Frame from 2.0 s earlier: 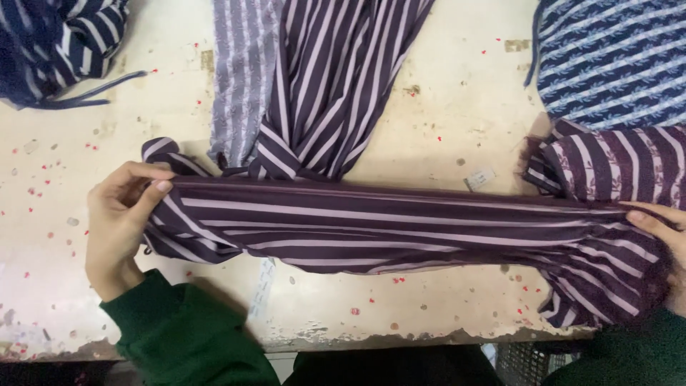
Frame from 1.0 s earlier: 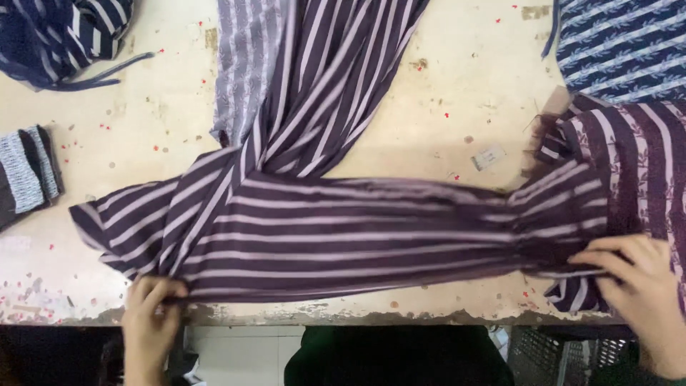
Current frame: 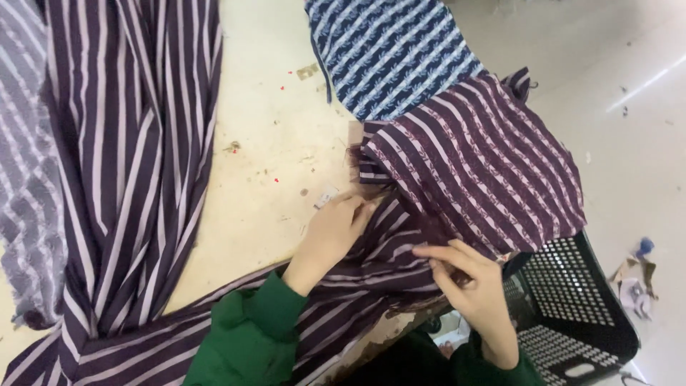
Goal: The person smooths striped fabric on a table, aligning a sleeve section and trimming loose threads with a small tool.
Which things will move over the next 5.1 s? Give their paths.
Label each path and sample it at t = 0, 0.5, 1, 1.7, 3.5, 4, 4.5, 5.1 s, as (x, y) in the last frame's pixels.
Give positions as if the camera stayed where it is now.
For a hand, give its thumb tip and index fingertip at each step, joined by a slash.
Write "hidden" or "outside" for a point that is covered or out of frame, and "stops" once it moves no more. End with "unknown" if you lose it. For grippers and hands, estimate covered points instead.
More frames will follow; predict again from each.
purple and white striped garment: (126, 345) (134, 331) (147, 325) (152, 325) (189, 334) (175, 341) (168, 343) (172, 321)
left hand: (373, 205)/(367, 214) (406, 225)/(400, 213) (424, 216)/(425, 206) (433, 227)/(436, 227) (150, 347)/(136, 337) (138, 331)/(122, 349) (140, 333)/(125, 336) (147, 316)/(140, 315)
right hand: (431, 262)/(422, 242) (428, 241)/(430, 226) (441, 232)/(453, 234) (454, 239)/(458, 224) unknown

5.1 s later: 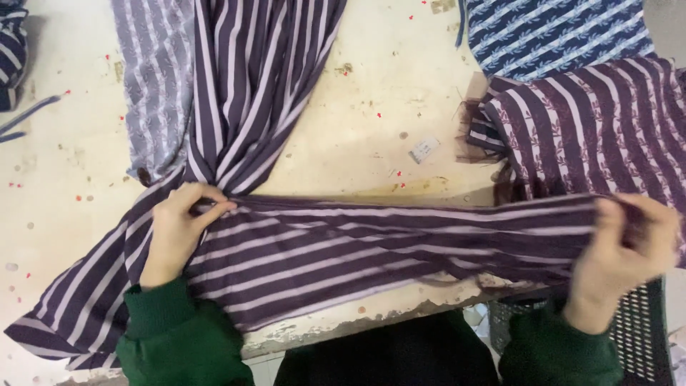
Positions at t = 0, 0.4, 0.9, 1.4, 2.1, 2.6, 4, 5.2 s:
purple and white striped garment: (249, 220) (219, 218) (207, 216) (194, 221) (179, 221) (198, 216) (192, 212) (198, 207)
left hand: (232, 207)/(227, 203) (359, 247)/(355, 223) (270, 204)/(274, 187) (250, 178)/(252, 167) (229, 182)/(225, 170) (239, 251)/(245, 248) (218, 225)/(205, 233) (209, 233)/(200, 240)
right hand: (606, 195)/(624, 199) (365, 256)/(370, 213) (418, 251)/(393, 220) (372, 247)/(374, 237) (367, 234)/(380, 218) (425, 165)/(407, 160) (351, 182)/(343, 159) (428, 221)/(414, 188)

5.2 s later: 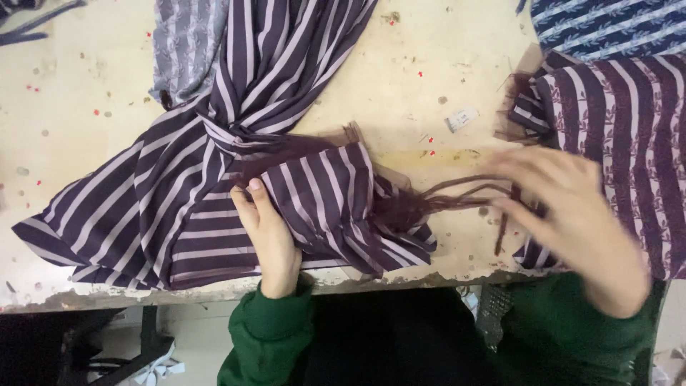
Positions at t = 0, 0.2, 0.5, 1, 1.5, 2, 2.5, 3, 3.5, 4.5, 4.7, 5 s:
purple and white striped garment: (238, 155) (240, 157) (240, 163) (235, 174) (233, 178) (231, 175) (249, 163) (261, 164) (262, 159) (229, 179) (231, 177) (234, 166)
left hand: (250, 185)/(232, 192) (248, 216)/(241, 191) (301, 256)/(251, 214) (399, 246)/(374, 193) (373, 228)/(371, 221) (364, 223)/(372, 224) (368, 240)/(358, 252) (376, 239)/(370, 247) (376, 237)/(374, 245) (312, 235)/(295, 255) (310, 179)/(310, 188) (333, 174)/(305, 152)
right hand: (493, 208)/(481, 170) (408, 218)/(399, 211) (384, 239)/(371, 211) (384, 205)/(379, 206) (390, 200)/(380, 194) (421, 205)/(424, 209) (631, 171)/(616, 161) (471, 221)/(458, 215) (567, 194)/(607, 224) (382, 203)/(393, 199) (425, 160)/(421, 162) (405, 164)/(413, 152)

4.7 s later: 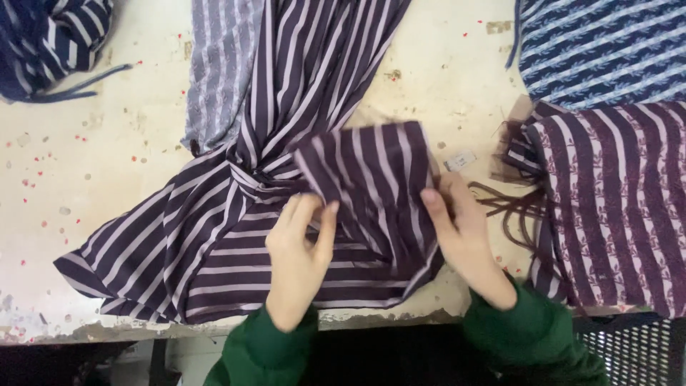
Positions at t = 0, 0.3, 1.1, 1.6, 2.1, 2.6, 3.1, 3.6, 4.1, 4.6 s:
left hand: (333, 206)/(332, 214) (351, 202)/(327, 183) (376, 230)/(349, 192) (327, 267)/(342, 288) (323, 241)/(331, 245) (343, 286)/(369, 294) (375, 223)/(346, 177) (342, 196)/(311, 165) (367, 205)/(363, 190) (369, 201)/(351, 173)
right hand: (432, 191)/(429, 192) (414, 194)/(422, 184) (401, 211)/(412, 198) (449, 235)/(445, 222) (474, 216)/(455, 225) (444, 236)/(425, 253) (412, 183)/(413, 161) (444, 182)/(466, 168) (413, 196)/(414, 172) (400, 205)/(413, 171)

